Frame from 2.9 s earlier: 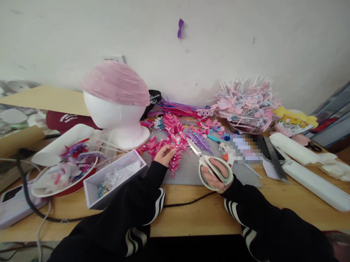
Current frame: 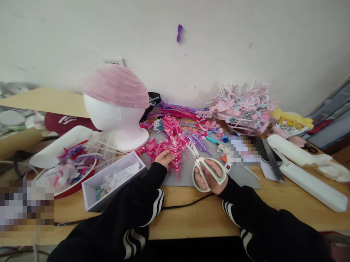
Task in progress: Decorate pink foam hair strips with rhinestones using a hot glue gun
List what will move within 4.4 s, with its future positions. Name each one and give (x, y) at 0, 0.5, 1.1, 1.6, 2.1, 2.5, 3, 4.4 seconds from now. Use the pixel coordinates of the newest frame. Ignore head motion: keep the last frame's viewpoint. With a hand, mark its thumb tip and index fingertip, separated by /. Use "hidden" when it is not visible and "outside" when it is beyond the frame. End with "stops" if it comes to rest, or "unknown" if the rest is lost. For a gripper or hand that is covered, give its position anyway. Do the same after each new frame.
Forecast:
white-handled scissors: (201, 162) (196, 171) (194, 171) (194, 171) (199, 168) (195, 171) stops
right hand: (204, 159)/(196, 171) (200, 165)/(193, 182) (195, 167)/(193, 184) (194, 169)/(193, 182) (199, 168)/(197, 179) (195, 169)/(196, 183) (194, 170)/(196, 182) (193, 171)/(195, 182)

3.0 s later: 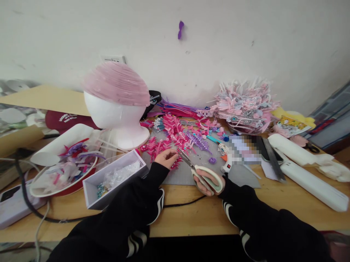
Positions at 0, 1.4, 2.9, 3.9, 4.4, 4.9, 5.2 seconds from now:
pink foam hair strip: (177, 155) (177, 156) (174, 149) (179, 139) stops
left hand: (179, 155)/(178, 155) (177, 152)/(176, 153) (164, 144)/(161, 147) (180, 151)/(176, 155) (179, 151)/(176, 154) (206, 153)/(203, 140) (213, 155)/(208, 145)
right hand: (195, 169)/(196, 181) (194, 170)/(195, 181) (181, 163)/(180, 170) (202, 139)/(203, 138) (202, 129)/(202, 134) (202, 128)/(202, 130) (207, 124)/(207, 126)

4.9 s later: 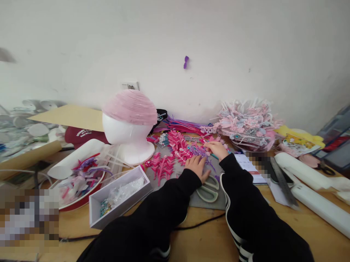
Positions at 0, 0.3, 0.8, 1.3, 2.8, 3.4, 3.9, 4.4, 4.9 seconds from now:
white-handled scissors: (205, 188) (205, 188) (205, 188) (205, 188) (237, 175) (215, 167) (221, 164) (227, 168) (225, 169)
left hand: (209, 172)/(206, 158) (216, 173)/(211, 162) (217, 175)/(213, 165) (219, 154)/(213, 142) (206, 158)/(205, 158) (203, 151)/(203, 152) (202, 149)/(202, 150) (206, 158)/(204, 159) (204, 165)/(203, 165)
right hand: (205, 146)/(204, 148) (209, 142)/(209, 145) (296, 130)/(298, 128) (258, 130)/(254, 130) (246, 176)/(232, 187) (221, 161)/(213, 176) (221, 162)/(218, 172) (233, 164)/(224, 176) (232, 165)/(222, 178)

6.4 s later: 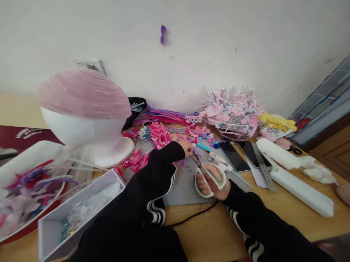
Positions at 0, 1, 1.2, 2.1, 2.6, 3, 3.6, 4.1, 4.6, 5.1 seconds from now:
white-handled scissors: (203, 170) (203, 171) (203, 171) (198, 175) (197, 168) (197, 166) (198, 167) (196, 174) (194, 166) (193, 172)
left hand: (190, 155)/(189, 156) (190, 152)/(189, 152) (190, 150)/(189, 151) (188, 137)/(187, 137) (186, 142)/(185, 143) (182, 151)/(182, 149) (181, 148)/(182, 147) (182, 142)/(181, 145) (187, 143)/(184, 145) (185, 133)/(180, 135)
right hand: (202, 164)/(200, 177) (198, 172)/(201, 180) (197, 172)/(202, 181) (204, 164)/(193, 186) (199, 161)/(190, 175) (199, 159)/(191, 173) (199, 162)/(190, 172) (199, 164)/(189, 182) (195, 160)/(189, 175) (200, 161)/(189, 184)

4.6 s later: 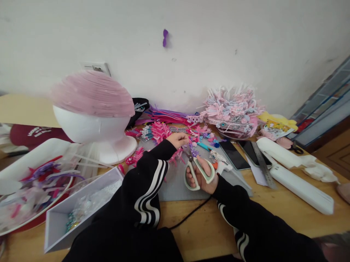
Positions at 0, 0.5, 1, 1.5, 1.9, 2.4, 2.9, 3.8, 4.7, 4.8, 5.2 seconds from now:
white-handled scissors: (194, 163) (193, 168) (191, 160) (208, 155) (222, 151) (218, 154) (191, 182) (191, 173) (186, 171) stops
pink foam hair strip: hidden hidden hidden hidden hidden hidden (150, 164) (149, 157) (149, 158) (158, 166) (168, 188)
left hand: (188, 141)/(185, 143) (186, 131)/(182, 133) (187, 130)/(182, 133) (182, 130)/(176, 133) (184, 134)/(179, 137) (190, 138)/(187, 141) (77, 134)/(53, 109) (154, 167)/(151, 162) (150, 166)/(148, 163) (158, 173)/(155, 170) (170, 173)/(165, 172)
right hand: (196, 157)/(190, 172) (200, 158)/(189, 179) (191, 153)/(191, 170) (216, 148)/(203, 159) (226, 145)/(217, 151) (220, 148)/(212, 155) (191, 188)/(194, 184) (195, 177)/(192, 172) (187, 172)/(187, 167) (187, 172)/(186, 167) (174, 158)/(179, 158)

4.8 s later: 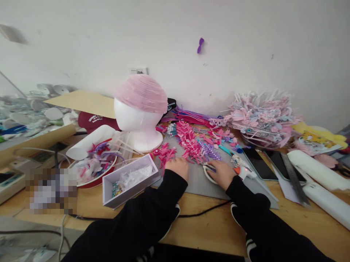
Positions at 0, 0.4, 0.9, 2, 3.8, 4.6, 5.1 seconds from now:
pink foam hair strip: (183, 160) (190, 181) (189, 170) (189, 170) hidden hidden (184, 185)
lavender box of rhinestones: (130, 179) (130, 179) (130, 179) (130, 179) (124, 179) (151, 170) (164, 169)
left hand: (183, 166)/(180, 163) (194, 168)/(188, 167) (185, 148)/(182, 147) (189, 152)/(183, 154) unknown
right hand: (208, 171)/(207, 166) (197, 155)/(201, 157) (194, 160)/(196, 164) (190, 169)/(194, 172) (136, 175)/(131, 172) (162, 171)/(162, 174) (174, 164)/(171, 164)

